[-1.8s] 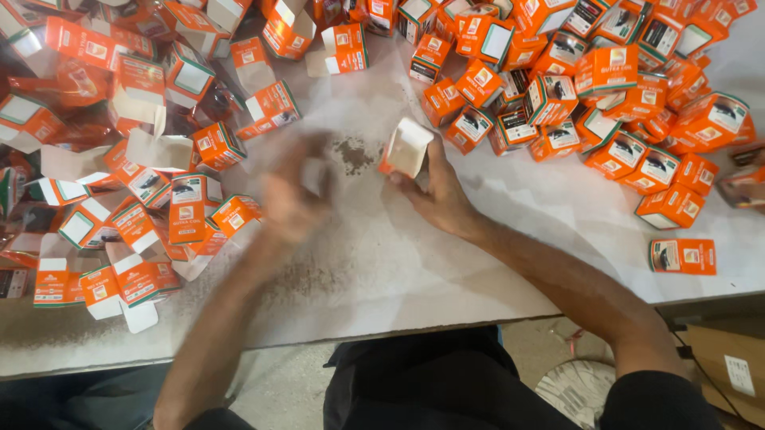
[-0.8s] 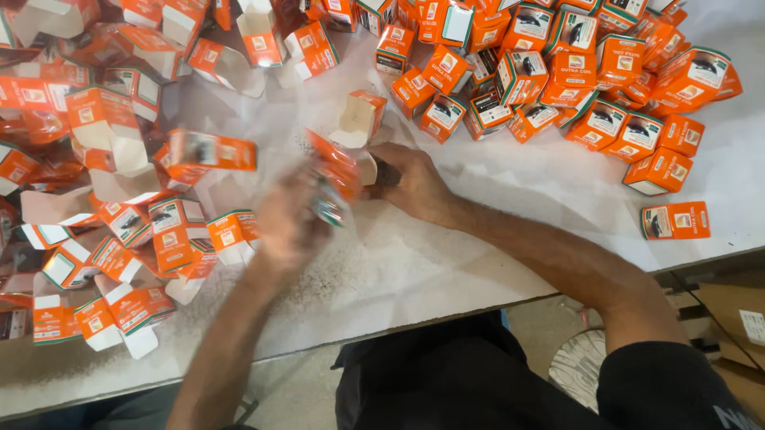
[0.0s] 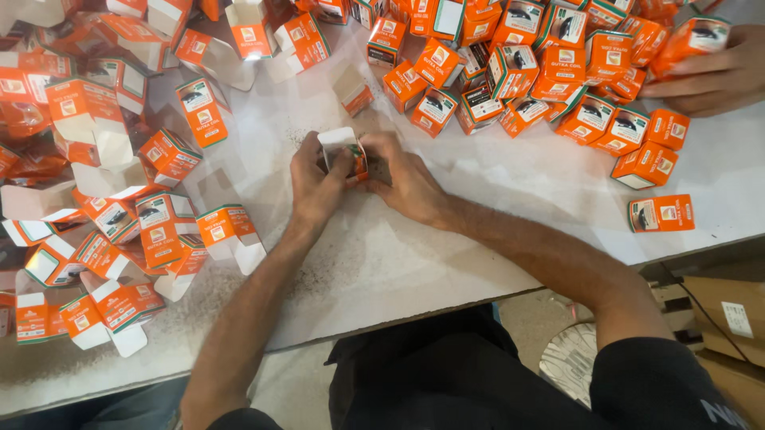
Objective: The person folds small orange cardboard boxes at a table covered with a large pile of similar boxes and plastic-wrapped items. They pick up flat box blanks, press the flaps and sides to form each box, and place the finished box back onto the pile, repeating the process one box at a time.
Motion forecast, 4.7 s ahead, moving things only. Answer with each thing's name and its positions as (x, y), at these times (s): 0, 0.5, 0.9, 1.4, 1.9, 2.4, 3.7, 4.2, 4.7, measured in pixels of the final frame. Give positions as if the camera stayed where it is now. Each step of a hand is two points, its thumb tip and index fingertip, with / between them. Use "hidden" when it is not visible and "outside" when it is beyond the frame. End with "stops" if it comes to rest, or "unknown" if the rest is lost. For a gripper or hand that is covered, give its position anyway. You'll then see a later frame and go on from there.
small orange cardboard box: (344, 160) (347, 165) (350, 165) (353, 140) hidden hidden hidden hidden hidden
small orange cardboard box: (354, 93) (354, 93) (354, 93) (354, 93) (372, 112) (346, 135) (329, 164) (331, 169) (334, 174)
orange plastic-wrapped item: hidden hidden hidden hidden hidden outside (350, 175) (342, 167) hidden
left hand: (348, 152)/(340, 144) (342, 156)/(344, 145) (350, 180)/(344, 165) (319, 153)/(304, 125) (335, 126)/(338, 75) outside (345, 189)/(343, 156) (337, 164)/(329, 143) (342, 157)/(340, 150)
right hand: (366, 187)/(358, 140) (364, 184)/(352, 156) (366, 181)/(362, 146) (378, 149)/(357, 132) (369, 147)/(380, 95) (363, 167)/(365, 122) (364, 188)/(350, 130) (354, 193)/(347, 135) (360, 194)/(348, 151)

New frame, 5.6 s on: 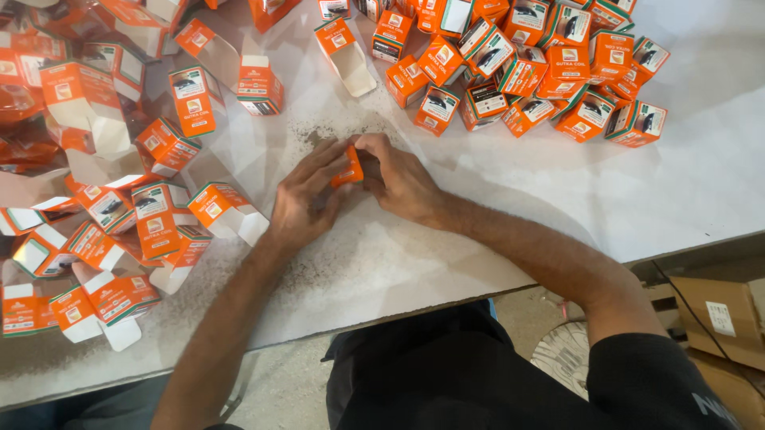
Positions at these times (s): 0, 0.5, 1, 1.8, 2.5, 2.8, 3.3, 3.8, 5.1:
small orange cardboard box: (344, 54) (344, 54) (360, 58) (360, 154) (355, 146) (355, 150) (354, 155) (352, 150) (361, 156)
orange plastic-wrapped item: (271, 12) (271, 12) (271, 12) outside (353, 142) (356, 143) (362, 155) (358, 149) hidden
left hand: (346, 186)/(345, 162) (339, 187)/(341, 169) (342, 78)/(348, 51) (292, 14)/outside (359, 163)/(361, 146) (358, 158)/(343, 137) (367, 168)/(354, 152) (356, 152)/(329, 132) (363, 191)/(353, 170)
right hand: (365, 184)/(359, 143) (359, 184)/(351, 171) (377, 144)/(401, 79) (365, 176)/(362, 133) (366, 177)/(363, 129) (363, 178)/(362, 128) (369, 179)/(363, 129) (370, 176)/(366, 121) (364, 181)/(355, 131)

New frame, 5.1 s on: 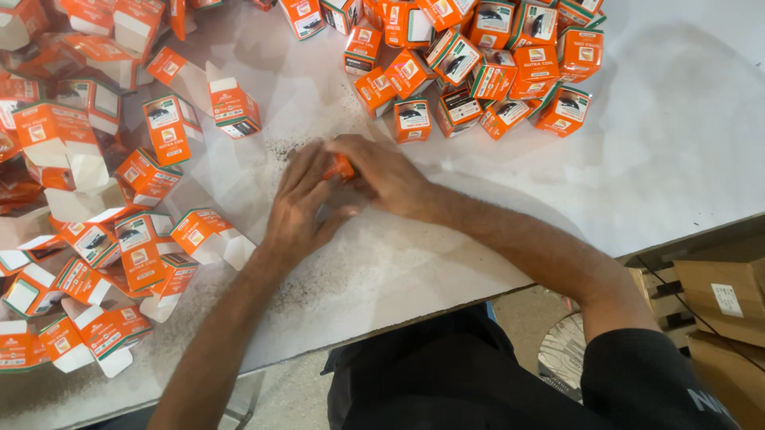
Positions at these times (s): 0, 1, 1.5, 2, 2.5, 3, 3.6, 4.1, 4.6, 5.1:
orange plastic-wrapped item: hidden outside outside outside outside (254, 64) (322, 148) (322, 148) (330, 156) (334, 164)
small orange cardboard box: hidden hidden hidden hidden outside outside outside outside outside (295, 40)
heap of closed orange boxes: (476, 62) (625, 39) (638, 41) stops
left hand: (347, 201)/(335, 181) outside outside outside (217, 64)/(214, 30) (245, 193)/(218, 152) (298, 28)/outside (278, 52)/outside (337, 163)/(319, 157) (332, 182)/(322, 147)
right hand: (348, 190)/(332, 142) (518, 96)/(538, 47) (451, 126)/(471, 69) (465, 108)/(493, 50) (470, 107)/(483, 58) (281, 115)/(260, 58) (349, 148)/(337, 98) (375, 95)/(375, 61) (317, 57)/outside (317, 41)/(305, 0)

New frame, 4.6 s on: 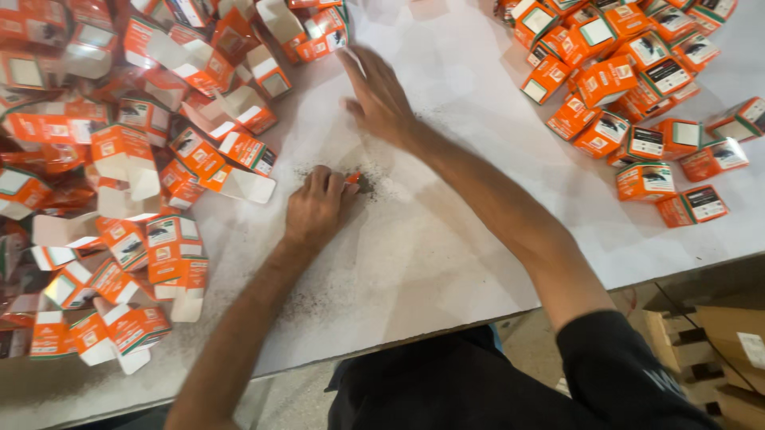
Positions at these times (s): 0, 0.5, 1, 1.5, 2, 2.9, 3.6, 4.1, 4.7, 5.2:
orange plastic-wrapped item: (350, 180) (354, 187) (315, 153) (308, 181) (364, 183) hidden hidden hidden hidden hidden
small orange cardboard box: (323, 35) (329, 80) (348, 183) (358, 182) (360, 180) (361, 187) (372, 199) (446, 61) stops
left hand: (356, 188)/(340, 182) (351, 204)/(344, 172) (328, 163)/(314, 145) (334, 195)/(306, 175) (361, 185)/(355, 180) (353, 181)/(354, 176) (376, 218)/(366, 199) (287, 151)/(268, 131) (332, 100)/(323, 58) (327, 46)/(312, 26)
right hand: (344, 95)/(336, 42) (346, 82)/(337, 48) (358, 207)/(359, 137) (371, 201)/(366, 165) (374, 209)/(360, 170) (372, 212)/(368, 189) (376, 206)/(368, 192) (367, 194)/(373, 145) (369, 181)/(397, 113) (372, 185)/(388, 126)

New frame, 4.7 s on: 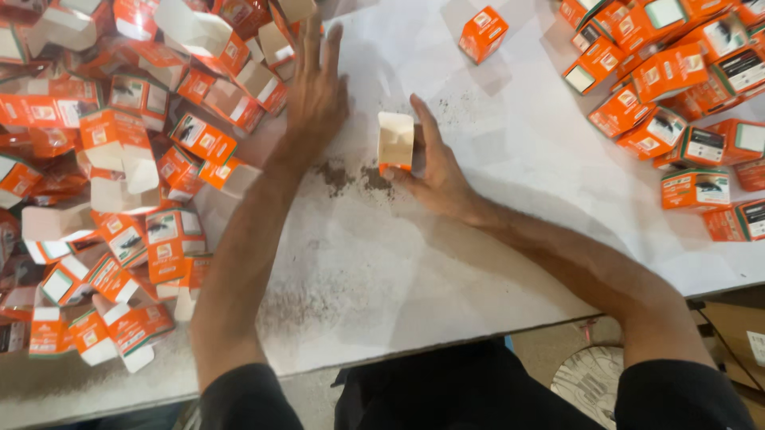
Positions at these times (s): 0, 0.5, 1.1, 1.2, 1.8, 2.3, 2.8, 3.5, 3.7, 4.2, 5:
small orange cardboard box: (396, 143) (398, 146) (375, 160) (373, 162) (368, 157) (368, 153) (369, 161) (377, 168) (376, 167) (404, 128) (471, 38)
orange plastic-wrapped item: hidden hidden (308, 10) (331, 96) (378, 162) (371, 157) (370, 168) hidden hidden hidden hidden
small orange cardboard box: hidden hidden (285, 152) (285, 152) (285, 152) (285, 152) (285, 152) (285, 152) (285, 152) (285, 152) (406, 116)
left hand: (345, 76)/(337, 28) (340, 12)/outside (326, 32)/outside (334, 128)/(318, 87) (374, 163)/(370, 148) (369, 156)/(367, 151) (350, 161)/(360, 160) (378, 188)/(374, 160) (377, 183)/(373, 168) (356, 190)/(359, 170) (366, 48)/outside
right hand: (385, 172)/(419, 95) (388, 176)/(407, 109) (385, 185)/(380, 139) (385, 190)/(377, 144) (383, 194)/(374, 147) (383, 190)/(374, 147) (383, 189)/(370, 156) (386, 183)/(396, 147) (386, 186)/(393, 150) (401, 159)/(395, 125) (398, 142)/(419, 99)

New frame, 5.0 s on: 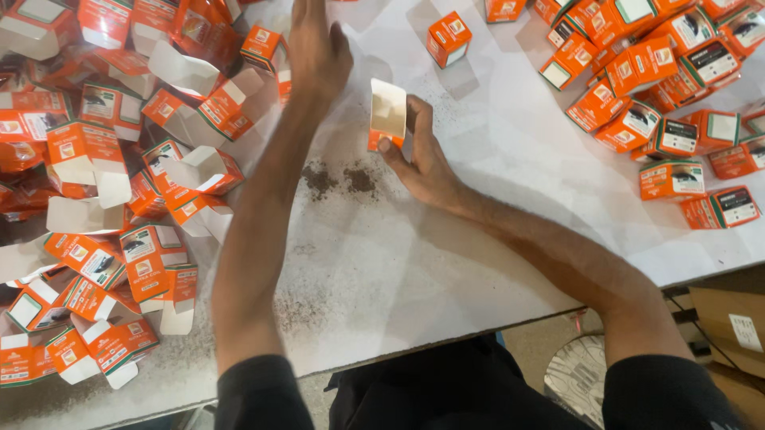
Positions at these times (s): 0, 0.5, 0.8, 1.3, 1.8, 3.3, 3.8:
small orange cardboard box: (386, 118) (368, 140) (360, 150) (357, 170) (349, 169) (360, 180) (357, 182)
orange plastic-wrapped item: hidden (343, 48) (317, 79) (362, 174) (359, 173) hidden hidden
left hand: (343, 50)/(336, 0) (337, 60)/(330, 33) (312, 118)/(306, 68) (378, 188)/(354, 159) (346, 165)/(338, 145) (351, 190)/(348, 184) (355, 195)/(350, 187)
right hand: (381, 144)/(399, 100) (369, 162)/(373, 118) (366, 174)/(377, 121) (371, 187)/(365, 150) (373, 195)/(355, 151) (367, 195)/(367, 164) (363, 198)/(357, 163)

